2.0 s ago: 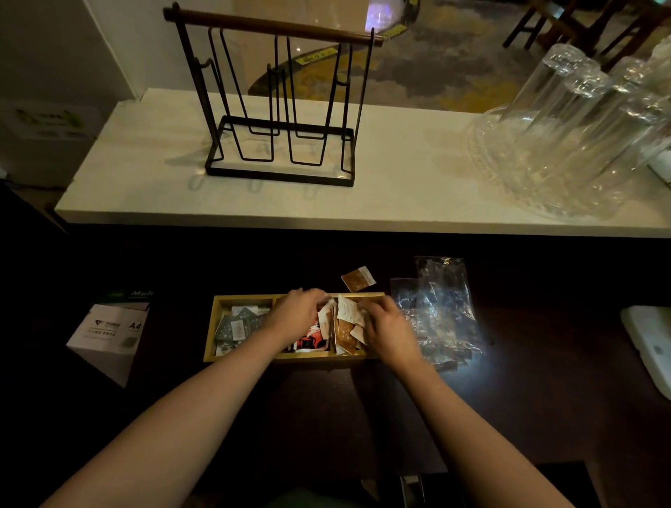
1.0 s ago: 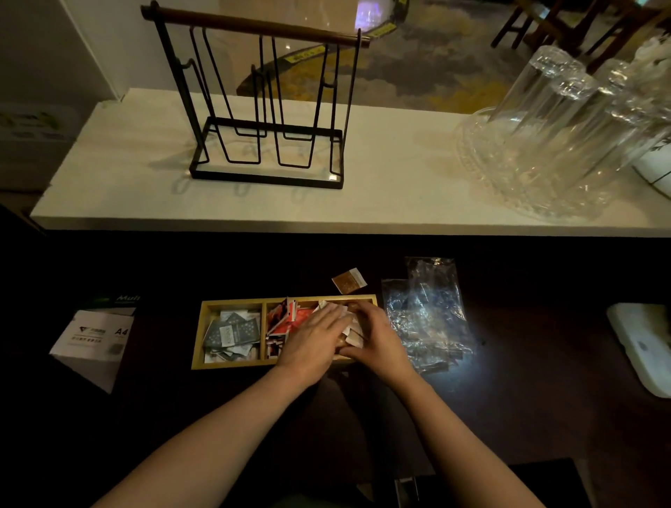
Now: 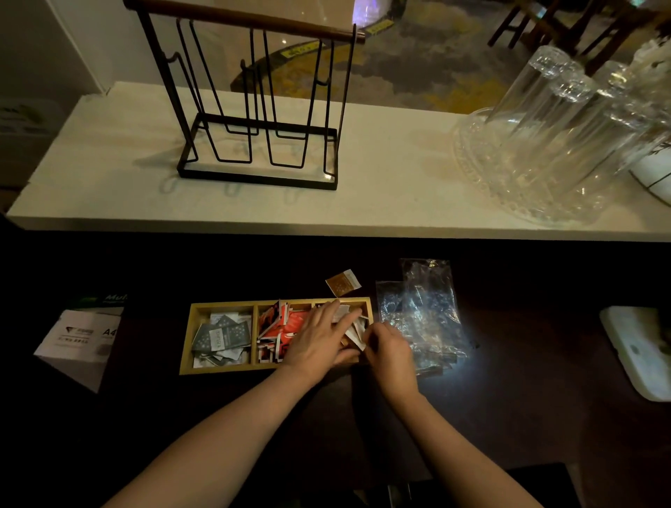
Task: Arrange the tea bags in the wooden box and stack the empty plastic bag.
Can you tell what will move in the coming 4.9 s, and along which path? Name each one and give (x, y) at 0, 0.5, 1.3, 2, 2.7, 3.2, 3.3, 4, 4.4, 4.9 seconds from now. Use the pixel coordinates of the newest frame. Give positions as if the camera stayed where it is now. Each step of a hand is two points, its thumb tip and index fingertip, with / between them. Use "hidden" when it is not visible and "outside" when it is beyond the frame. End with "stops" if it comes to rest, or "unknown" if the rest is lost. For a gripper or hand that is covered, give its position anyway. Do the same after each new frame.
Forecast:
clear empty plastic bags: (423, 314) (423, 314) (423, 314) (423, 314) (423, 314) (423, 314) (423, 314) (423, 314) (412, 318) (409, 317)
brown and white tea bag: (343, 283) (343, 283) (336, 277) (342, 333) hidden hidden hidden hidden hidden hidden
left hand: (356, 349)/(358, 306) (360, 350)/(351, 320) (355, 343)/(359, 323) (299, 295)/(300, 284) (317, 360)/(321, 323) (334, 355)/(336, 311) (329, 367)/(329, 322) (372, 343)/(383, 307) (365, 352)/(373, 321) (362, 362)/(367, 325)
right hand: (367, 345)/(365, 341) (385, 283)/(375, 276) (347, 274)/(346, 270) (350, 321)/(344, 297) (374, 352)/(371, 341) (375, 352)/(372, 334) (372, 353)/(370, 340) (441, 315)/(466, 317) (438, 319)/(436, 322) (414, 310)/(439, 305)

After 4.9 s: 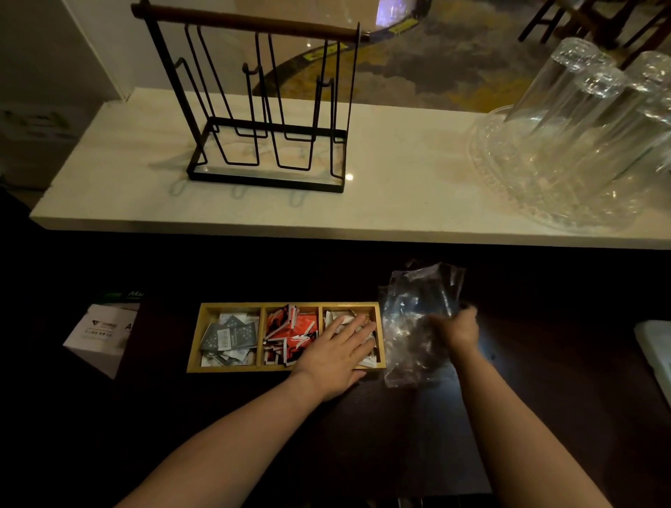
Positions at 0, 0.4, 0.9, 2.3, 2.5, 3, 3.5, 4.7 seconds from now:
clear empty plastic bags: (419, 324) (436, 353) (425, 352) (306, 357) (308, 365) (301, 333) (288, 326) (293, 334)
left hand: (367, 369)/(374, 331) (361, 394)/(384, 363) (365, 384)/(376, 353) (271, 258)/(282, 284) (282, 272)/(290, 282) (237, 250)/(248, 266) (259, 263)/(269, 260) (237, 246)/(269, 272)
right hand: (425, 317)/(452, 312) (452, 335)/(454, 342) (427, 341)/(432, 329) (312, 347)/(317, 334) (317, 356)/(318, 335) (340, 305)/(336, 303) (317, 298)/(327, 309) (328, 258)/(333, 271)

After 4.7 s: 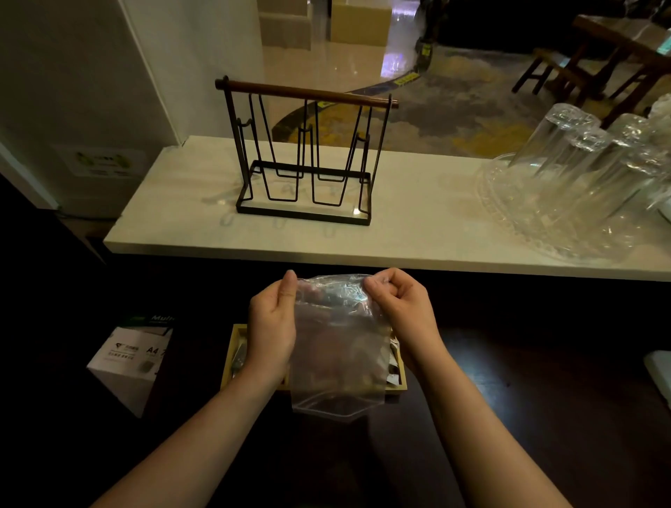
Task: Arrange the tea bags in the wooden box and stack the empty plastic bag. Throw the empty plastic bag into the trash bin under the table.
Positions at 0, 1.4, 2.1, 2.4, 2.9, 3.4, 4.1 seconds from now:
clear empty plastic bags: (339, 344) (331, 359) (314, 293) (405, 331) (528, 486) outside hidden
left hand: (292, 267)/(313, 291) (286, 332)/(302, 331) (309, 329)/(309, 306) (357, 355)/(347, 331) (479, 456)/(495, 433) (476, 472)/(491, 457) (479, 471)/(495, 456)
right hand: (364, 280)/(369, 291) (369, 338)/(371, 349) (312, 347)/(316, 322) (377, 356)/(371, 358) (506, 499)/(500, 498) outside outside

